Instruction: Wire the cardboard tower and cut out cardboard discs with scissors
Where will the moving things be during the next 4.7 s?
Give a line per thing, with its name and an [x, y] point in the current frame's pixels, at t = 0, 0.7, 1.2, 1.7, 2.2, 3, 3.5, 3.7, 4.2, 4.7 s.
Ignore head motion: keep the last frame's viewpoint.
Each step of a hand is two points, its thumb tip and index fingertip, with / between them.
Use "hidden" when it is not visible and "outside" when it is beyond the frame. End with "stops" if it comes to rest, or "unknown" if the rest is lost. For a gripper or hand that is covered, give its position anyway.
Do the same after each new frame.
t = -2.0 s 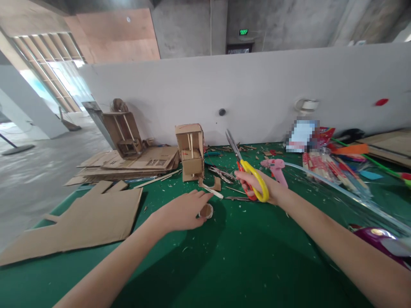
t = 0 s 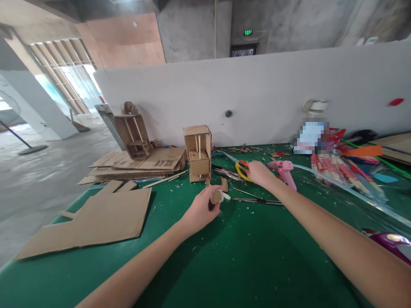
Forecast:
small cardboard disc: [216, 197] [217, 196] [214, 194] [212, 191] [217, 198] [219, 194] [220, 195] [221, 195] [223, 202] [228, 209]
left hand: [217, 205]/[221, 189] [219, 204]/[220, 188] [218, 202]/[216, 185] [217, 199]/[213, 183] [224, 208]/[215, 192] [213, 198]/[215, 193] [216, 204]/[218, 191] [220, 205]/[216, 185] [220, 209]/[225, 194] [158, 183]/[161, 179]
right hand: [246, 171]/[246, 172] [244, 170]/[237, 167] [243, 177]/[242, 181] [232, 245]/[237, 250] [225, 198]/[222, 204] [229, 192]/[224, 194] [227, 196]/[224, 190] [228, 195]/[225, 189] [228, 208]/[219, 192] [229, 218]/[235, 211]

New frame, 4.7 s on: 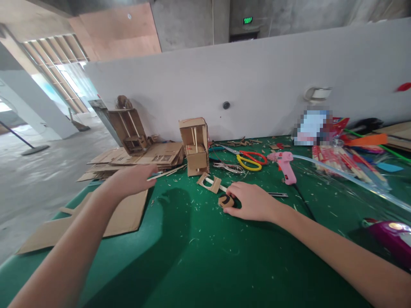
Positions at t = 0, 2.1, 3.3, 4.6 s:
small cardboard disc: [225, 202] [234, 194] [215, 189] [203, 180]
notched cardboard piece with thin tab: [125, 214] [82, 200] [217, 235] [219, 197]
left hand: [154, 178]/[157, 174] [84, 163]/[80, 167] [219, 188]/[218, 196] [207, 177]/[200, 179]
right hand: [226, 211]/[232, 203] [238, 199]/[234, 196] [219, 196]/[216, 180] [219, 201]/[214, 181]

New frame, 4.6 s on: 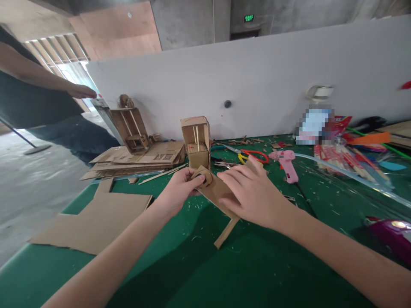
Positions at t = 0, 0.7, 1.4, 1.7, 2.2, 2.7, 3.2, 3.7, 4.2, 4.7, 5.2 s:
yellow and red scissors: [247, 156] [247, 156] [243, 155] [242, 156] [257, 170] [227, 194] [219, 188] [221, 189] [230, 184] [238, 176] [239, 179]
small cardboard disc: [205, 178] [211, 188] [185, 164] [183, 164] [174, 156] [166, 152] [176, 157] [178, 158] [192, 143] [204, 140] [207, 141]
notched cardboard piece with thin tab: [222, 195] [246, 166] [210, 148] [209, 147] [195, 133] [184, 124] [197, 129] [198, 127] [222, 112] [234, 111] [240, 110]
left hand: [209, 175]/[203, 177] [216, 184]/[212, 187] [189, 161]/[187, 162] [187, 161]/[186, 161] [177, 154]/[172, 154] [169, 149]/[163, 154] [177, 153]/[173, 157] [178, 154]/[173, 157] [193, 141]/[190, 142] [206, 138]/[204, 135] [207, 139]/[206, 136]
right hand: [221, 198]/[216, 179] [222, 205]/[215, 180] [242, 164]/[245, 159] [241, 157]/[245, 154] [242, 177]/[248, 185] [220, 209]/[228, 212] [208, 198]/[220, 202] [212, 198]/[221, 203] [219, 193]/[223, 195] [225, 184]/[227, 188] [225, 183]/[231, 196]

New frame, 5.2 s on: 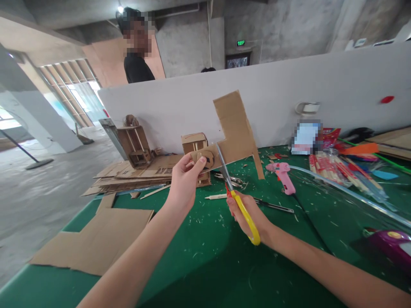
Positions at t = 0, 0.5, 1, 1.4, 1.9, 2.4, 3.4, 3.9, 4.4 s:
yellow and red scissors: [234, 195] [231, 197] [226, 204] [226, 202] [239, 173] [243, 174] stops
small cardboard disc: [206, 159] [206, 161] [198, 168] [196, 167] [189, 162] [206, 205] [215, 223] stops
notched cardboard piece with thin tab: [235, 130] [236, 131] [227, 137] [223, 180] [223, 180] [223, 180] [226, 171] stops
small cardboard square: hidden hidden hidden [204, 171] [197, 163] [211, 213] [217, 230] stops
thin black craft knife: [270, 205] [270, 205] [270, 205] [270, 205] [270, 205] [270, 205] [270, 205] [270, 205] [246, 198]
left hand: [206, 158]/[205, 155] [206, 159]/[206, 156] [199, 165]/[199, 164] [197, 164]/[197, 162] [190, 159]/[189, 155] [210, 208]/[209, 209] [218, 226]/[224, 219] [216, 224]/[221, 223] [215, 232]/[220, 230]
right hand: [224, 197]/[230, 209] [224, 200]/[232, 212] [221, 205]/[231, 222] [221, 206]/[235, 222] [235, 178]/[245, 194] unknown

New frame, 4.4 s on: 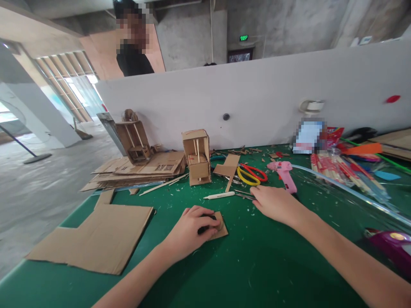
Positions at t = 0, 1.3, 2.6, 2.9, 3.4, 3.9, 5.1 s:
small cardboard disc: [215, 222] [215, 223] [221, 224] [221, 223] [221, 230] [220, 226] [219, 225]
white pen: [220, 195] [220, 195] [221, 197] [232, 184] [239, 195] [227, 182] [221, 189]
thin black craft knife: [247, 197] [240, 183] [262, 196] stops
left hand: [215, 230]/[221, 228] [214, 229]/[220, 227] [219, 239]/[229, 228] [220, 239]/[228, 228] [213, 240]/[228, 237] [215, 243]/[225, 230] [210, 237]/[221, 231]
right hand: [257, 199]/[256, 199] [251, 198]/[235, 182] [231, 200]/[230, 200] [241, 185]/[234, 184] [241, 187]/[236, 194] [224, 206]/[229, 207] [223, 207]/[229, 214]

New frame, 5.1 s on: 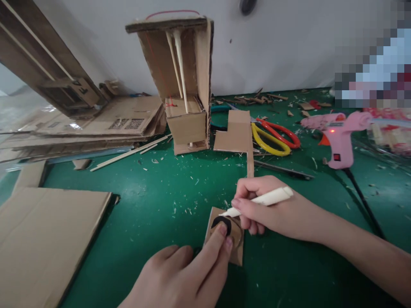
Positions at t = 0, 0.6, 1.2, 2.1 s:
white pen: [258, 202] [304, 255] [298, 288] [257, 201]
left hand: [208, 264]/[228, 242] [214, 262]/[229, 237] [201, 251]/[233, 241] [242, 292]/[245, 243]
right hand: [233, 203]/[243, 214] [258, 231]/[270, 250] [257, 262]/[262, 283] [223, 201]/[240, 220]

